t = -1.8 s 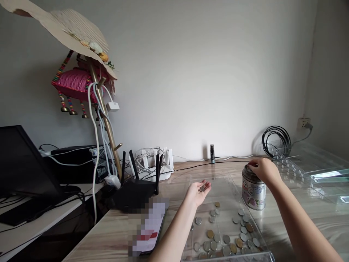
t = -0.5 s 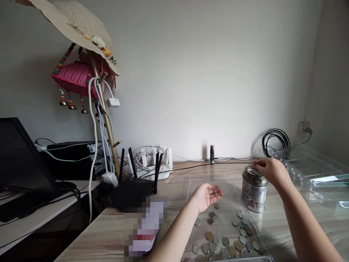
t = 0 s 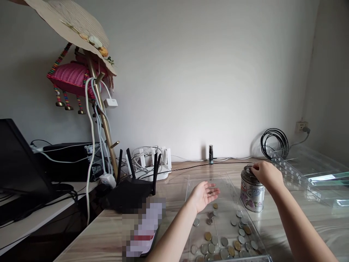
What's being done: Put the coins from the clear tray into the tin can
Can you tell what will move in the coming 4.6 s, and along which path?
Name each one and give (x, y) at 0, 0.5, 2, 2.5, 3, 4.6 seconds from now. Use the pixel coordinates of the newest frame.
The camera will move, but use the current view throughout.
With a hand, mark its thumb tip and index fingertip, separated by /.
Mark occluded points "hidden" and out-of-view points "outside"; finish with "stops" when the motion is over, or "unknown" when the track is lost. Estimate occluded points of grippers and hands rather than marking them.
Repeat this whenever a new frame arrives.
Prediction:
handful of coins: hidden hidden hidden hidden (229, 231) (220, 222)
left hand: (208, 182)/(215, 185) (204, 174)/(217, 179) (211, 233)/(211, 227) (227, 252)/(223, 249) unknown
right hand: (252, 167)/(254, 172) (216, 191)/(213, 191) unknown

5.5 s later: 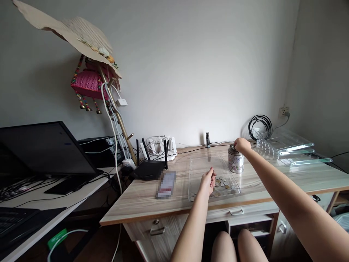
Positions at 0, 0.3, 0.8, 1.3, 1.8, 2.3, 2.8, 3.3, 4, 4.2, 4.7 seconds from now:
left hand: (213, 167)/(215, 175) (211, 166)/(213, 174) (213, 169)/(215, 174) (215, 171)/(218, 172) (212, 171)/(214, 172) (218, 175)/(218, 173) (214, 172)/(214, 171) (210, 171)/(213, 170) (204, 167)/(211, 168) (205, 168)/(212, 168) (214, 179)/(213, 177)
right hand: (236, 146)/(235, 146) (212, 167)/(212, 168) (215, 174)/(214, 173) (237, 146)/(236, 146) (214, 173)/(213, 174) (237, 145)/(235, 145) (215, 172)/(215, 172) (237, 146)/(236, 145) (219, 161)/(217, 162) (235, 145)/(236, 146) (218, 180)/(219, 174)

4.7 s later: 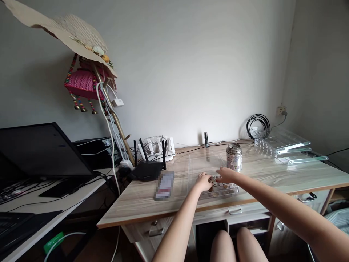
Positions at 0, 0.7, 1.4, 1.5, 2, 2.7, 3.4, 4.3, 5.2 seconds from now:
handful of coins: hidden hidden hidden hidden (209, 183) (208, 177) (207, 178) (209, 175) (212, 176)
left hand: (212, 179)/(212, 177) (217, 193)/(218, 194) (218, 194)/(219, 193) (217, 194)/(218, 192) (211, 179)/(212, 180) (208, 175)/(208, 171) (208, 174)/(207, 171) (209, 174)/(211, 170) (212, 172)/(212, 170)
right hand: (216, 180)/(217, 173) (221, 193)/(221, 192) (220, 192)/(219, 190) (220, 193)/(219, 190) (211, 184)/(211, 184) (234, 145)/(234, 145) (211, 177)/(210, 176) (229, 145)/(230, 145) (228, 148)/(228, 147)

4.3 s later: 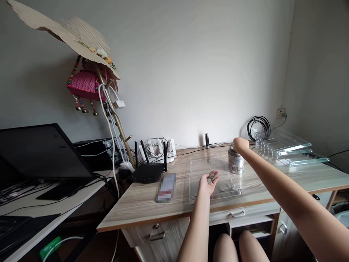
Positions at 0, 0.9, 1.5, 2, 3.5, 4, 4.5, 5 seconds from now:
right hand: (231, 147)/(232, 147) (230, 150)/(230, 149) (230, 149)/(229, 149) (223, 163)/(222, 163) (228, 150)/(229, 151) (222, 156)/(223, 154) (221, 157)/(220, 156) (223, 155)/(223, 154)

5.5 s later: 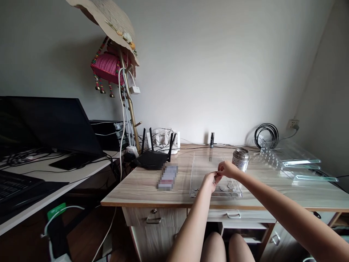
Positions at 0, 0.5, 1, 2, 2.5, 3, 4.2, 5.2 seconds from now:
left hand: (218, 172)/(218, 171) (217, 171)/(219, 172) (215, 171)/(220, 172) (215, 171)/(218, 172) (213, 169)/(219, 171) (207, 170)/(215, 169) (205, 169)/(214, 169) (204, 167)/(213, 167)
right hand: (220, 172)/(220, 171) (230, 154)/(230, 154) (239, 149)/(239, 149) (241, 150)/(240, 150) (222, 157)/(220, 157) (237, 151)/(235, 152) (214, 181)/(213, 181) (215, 179)/(214, 180)

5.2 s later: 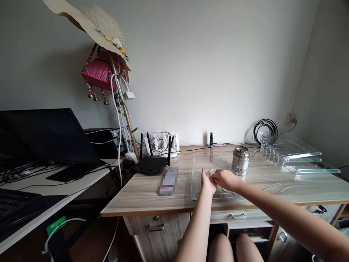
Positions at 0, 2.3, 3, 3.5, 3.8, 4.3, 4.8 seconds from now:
handful of coins: hidden (218, 189) (217, 185) (220, 187) (220, 187) (219, 188) (216, 177)
left hand: (204, 169)/(213, 168) (215, 194)/(217, 195) (217, 190)/(219, 185) (219, 195)/(220, 196) (218, 196)/(219, 196) (218, 196)/(222, 195) (215, 177)/(215, 176)

